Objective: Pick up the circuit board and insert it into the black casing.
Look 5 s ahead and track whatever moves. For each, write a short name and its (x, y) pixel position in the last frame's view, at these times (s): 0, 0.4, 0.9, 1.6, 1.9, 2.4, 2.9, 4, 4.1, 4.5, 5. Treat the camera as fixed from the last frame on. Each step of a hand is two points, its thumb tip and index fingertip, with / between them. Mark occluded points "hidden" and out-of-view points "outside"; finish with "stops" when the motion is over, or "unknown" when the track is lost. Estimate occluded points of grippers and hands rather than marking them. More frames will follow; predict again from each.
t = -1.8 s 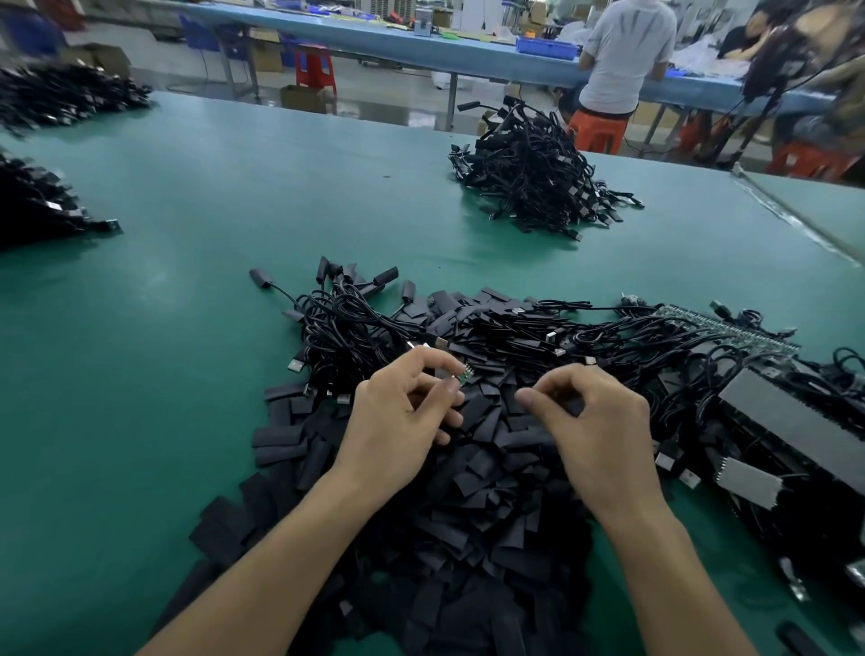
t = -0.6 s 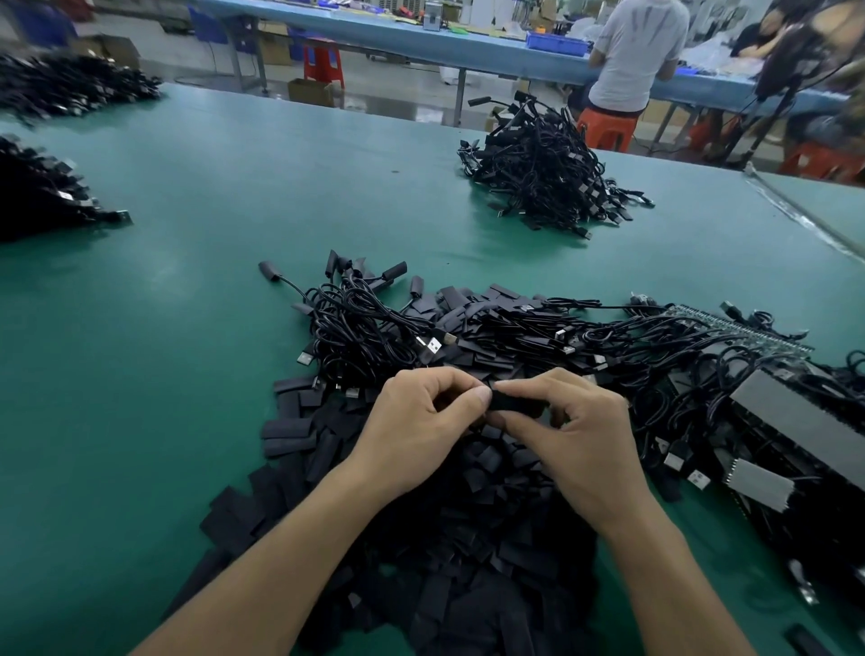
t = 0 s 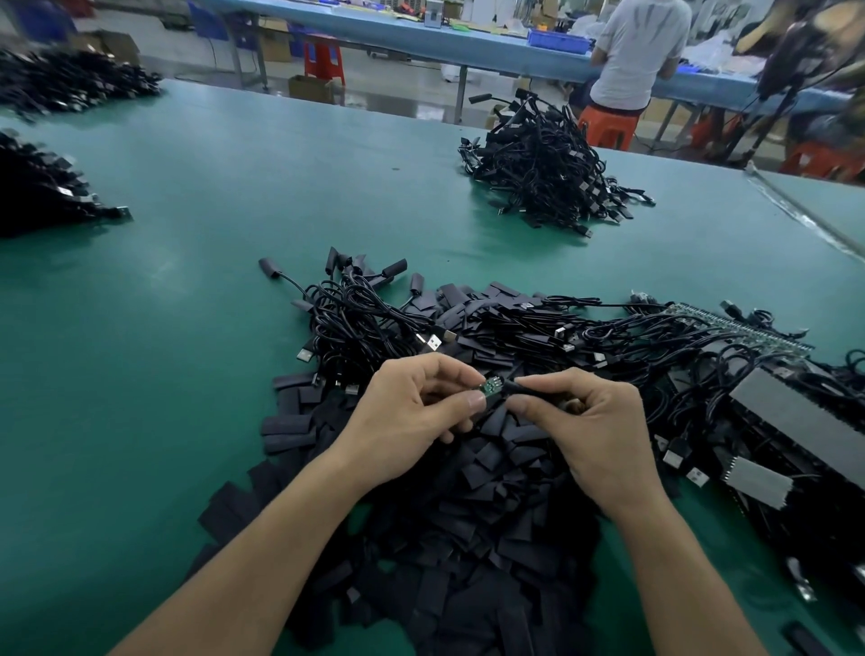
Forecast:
black USB cable with small green circuit board: (492, 387) (490, 394) (487, 404) (478, 407) (476, 404) (474, 396) (475, 403) (461, 393) (462, 393) (500, 375) (356, 209)
black sleeve casing: (522, 391) (521, 395) (513, 414) (515, 411) (508, 408) (501, 399) (501, 406) (480, 383) (480, 383) (535, 359) (355, 188)
left hand: (482, 398)/(481, 387) (476, 397)/(486, 392) (480, 407)/(491, 400) (466, 413)/(469, 410) (468, 414)/(465, 409) (463, 406)/(469, 404) (464, 411)/(468, 399) (457, 399)/(452, 389) (456, 399)/(450, 390) (488, 401)/(474, 376) (356, 220)/(370, 246)
right hand: (509, 403)/(515, 378) (506, 416)/(512, 381) (485, 433)/(489, 399) (489, 426)/(489, 393) (490, 417)/(490, 390) (487, 415)/(486, 376) (485, 414)/(484, 390) (488, 392)/(495, 361) (488, 393)/(493, 362) (549, 361)/(556, 355) (516, 393)/(505, 383)

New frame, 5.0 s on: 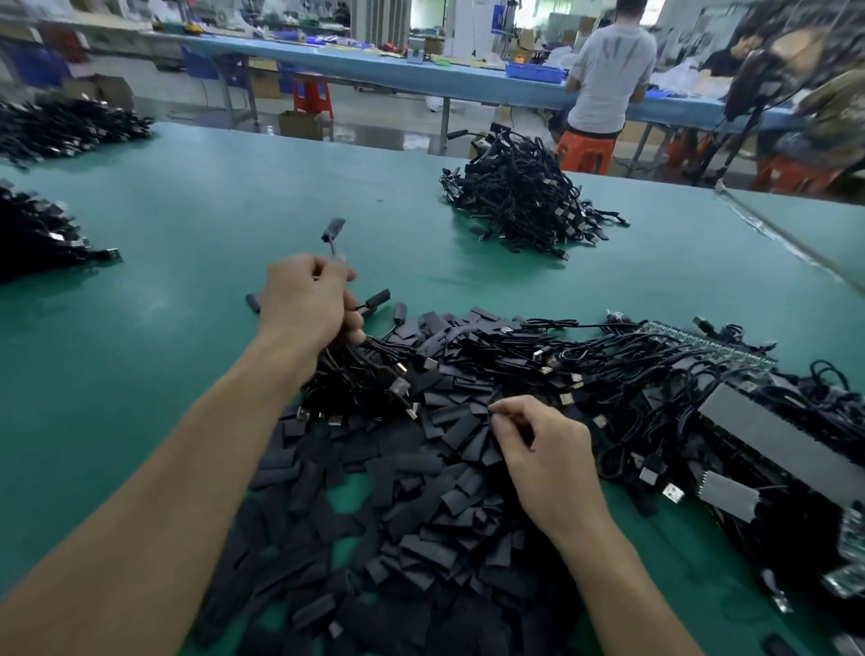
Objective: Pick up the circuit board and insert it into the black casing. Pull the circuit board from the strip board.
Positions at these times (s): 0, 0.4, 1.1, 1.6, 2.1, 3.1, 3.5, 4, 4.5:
green circuit board strip with attached cables: (708, 345) (708, 345) (708, 345) (708, 345) (708, 345) (717, 355) (700, 344) (707, 285) (672, 247)
heap of black cables and board panels: (781, 453) (781, 453) (781, 453) (824, 484) (857, 507) outside stops
left hand: (335, 258)/(349, 283) (361, 311)/(362, 286) (416, 374)/(400, 375) (437, 388)/(411, 368) (435, 390)/(414, 366) stops
right hand: (494, 417)/(484, 408) (501, 414)/(493, 408) (520, 407)/(506, 397) (639, 435)/(636, 387) (683, 415)/(684, 377) (683, 352)/(670, 368) (637, 383)/(634, 326) (680, 290)/(666, 277) (715, 304)/(700, 320)

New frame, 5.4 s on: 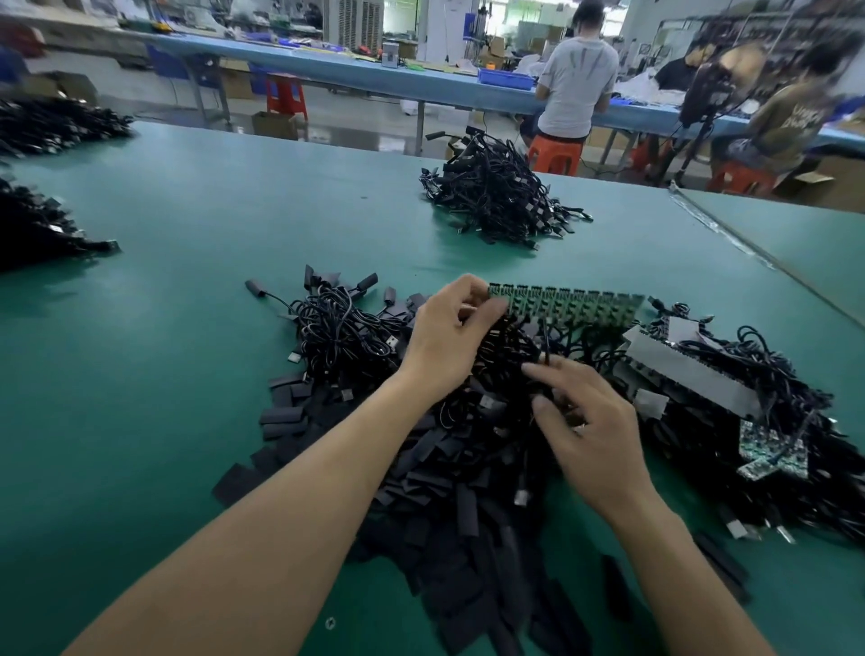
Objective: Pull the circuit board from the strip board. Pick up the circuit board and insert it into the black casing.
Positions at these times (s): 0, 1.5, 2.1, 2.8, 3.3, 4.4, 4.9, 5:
green circuit board strip with attached cables: (565, 306) (526, 342) (514, 350) (509, 354) (539, 353) (525, 383) (567, 376) (567, 376)
black USB cable with small green circuit board: (497, 296) (487, 345) (485, 354) (484, 359) (465, 337) (420, 358) stops
left hand: (503, 298)/(496, 312) (487, 355)/(494, 356) (492, 360)/(481, 360) (485, 367)/(482, 371) (469, 347)/(464, 349) (424, 366)/(419, 367) stops
right hand: (537, 398)/(521, 366) (493, 341)/(491, 339) (487, 352)/(488, 353) (487, 359)/(486, 364) (514, 360)/(517, 364) (535, 386)/(496, 371) (464, 390)/(456, 369) (474, 382)/(464, 368)

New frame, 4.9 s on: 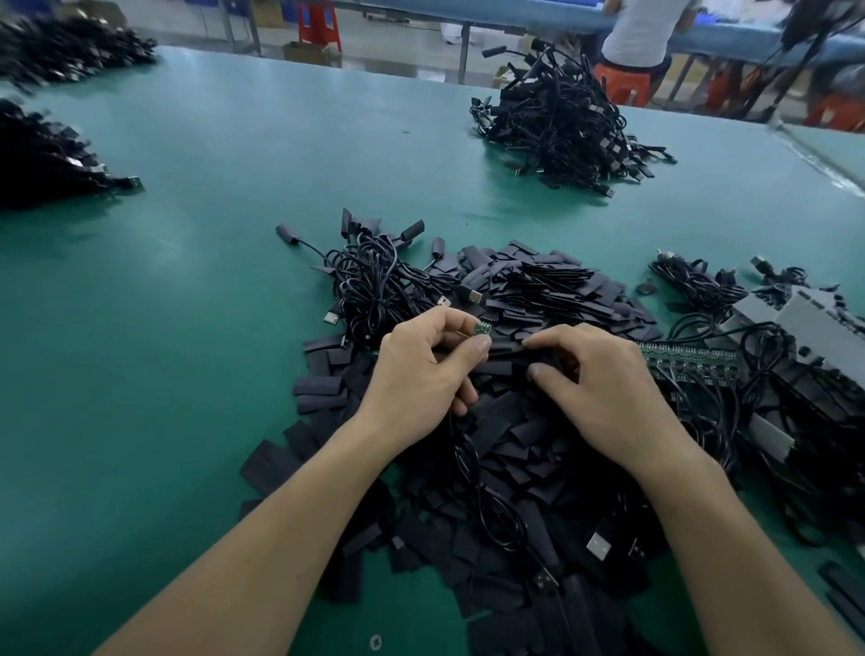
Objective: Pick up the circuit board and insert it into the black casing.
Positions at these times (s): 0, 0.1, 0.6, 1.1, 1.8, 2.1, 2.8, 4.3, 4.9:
black USB cable with small green circuit board: (482, 330) (481, 328) (473, 324) (476, 324) (479, 324) (482, 328) (495, 338) (499, 354) (498, 366)
black sleeve casing: hidden hidden hidden hidden (550, 341) (551, 334) (531, 364) (539, 357) (538, 370)
left hand: (481, 339)/(479, 337) (479, 338)/(482, 336) (473, 343)/(477, 306) (466, 335)/(480, 311) (471, 341)/(472, 320) (470, 341)/(482, 331) (499, 350)/(496, 364) (474, 346)/(496, 347) (483, 353)/(487, 347)
right hand: (530, 367)/(521, 341) (543, 358)/(531, 341) (540, 349)/(543, 326) (529, 365)/(549, 348) (558, 346)/(544, 324) (547, 340)/(540, 321) (506, 373)/(505, 335) (522, 368)/(527, 346) (516, 382)/(519, 356)

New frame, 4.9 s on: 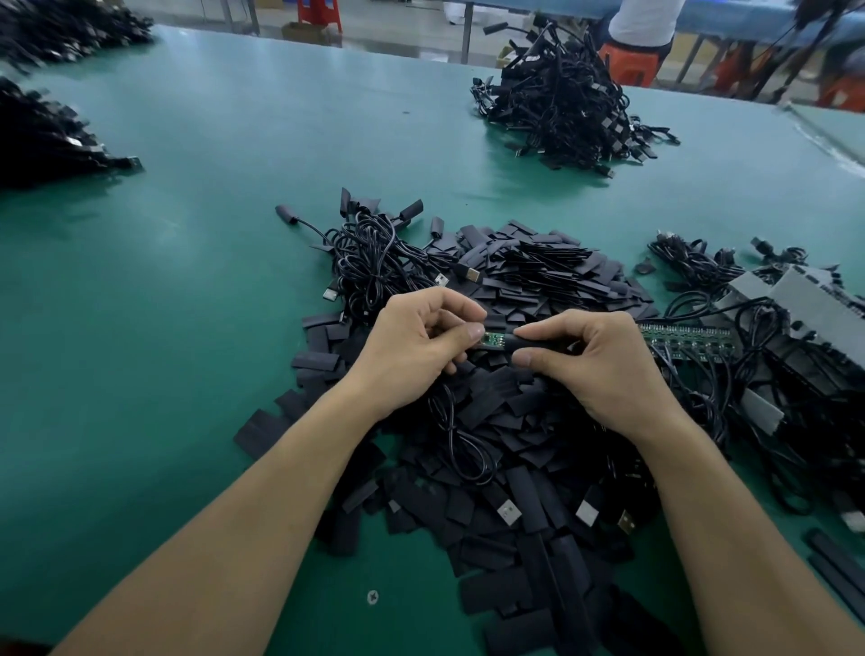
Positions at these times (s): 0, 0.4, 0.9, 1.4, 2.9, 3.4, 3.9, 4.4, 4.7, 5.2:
black sleeve casing: (532, 345) (533, 349) (538, 327) (537, 339) (529, 346) stops
left hand: (479, 329)/(483, 322) (484, 336)/(478, 323) (478, 323)/(475, 309) (484, 332)/(477, 315) (482, 348)/(483, 323) (482, 348)/(475, 323) (486, 348)/(464, 316) (486, 352)/(463, 322) stops
right hand: (512, 357)/(514, 331) (513, 362)/(515, 337) (516, 343)/(523, 299) (511, 356)/(514, 325) (505, 356)/(502, 328) (503, 350)/(501, 327) (504, 346)/(504, 322) (503, 349)/(498, 332) (502, 354)/(503, 327) (506, 353)/(512, 326)

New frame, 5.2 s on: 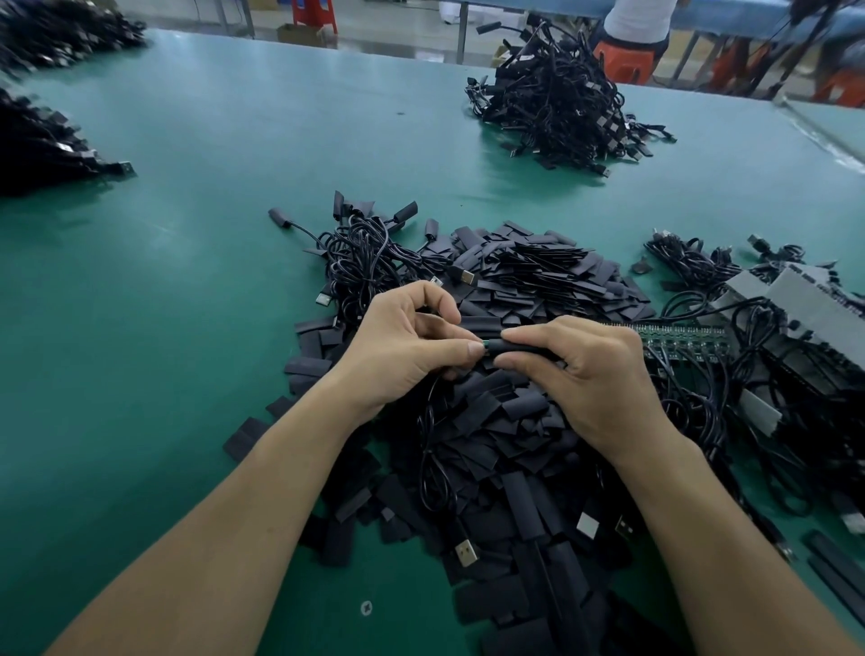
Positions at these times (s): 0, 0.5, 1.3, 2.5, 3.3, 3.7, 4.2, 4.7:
green circuit board strip with attached cables: (672, 339) (672, 339) (672, 339) (672, 339) (648, 331) (617, 327) (609, 329) (606, 327)
black USB cable with small green circuit board: (487, 346) (483, 345) (480, 336) (368, 236) hidden hidden hidden hidden
black sleeve casing: (522, 349) (519, 342) (504, 323) hidden hidden hidden hidden hidden
left hand: (477, 353)/(452, 326) (477, 351)/(461, 327) (481, 345)/(462, 323) (390, 219)/(380, 210) (525, 342)/(526, 337) (584, 346)/(571, 334) (568, 356)/(559, 352) (559, 354)/(549, 348)
right hand: (501, 357)/(506, 329) (496, 351)/(502, 311) (513, 326)/(525, 301) (509, 343)/(505, 315) (602, 333)/(633, 329) (562, 327)/(568, 328) (564, 345)/(560, 342) (564, 335)/(558, 338)

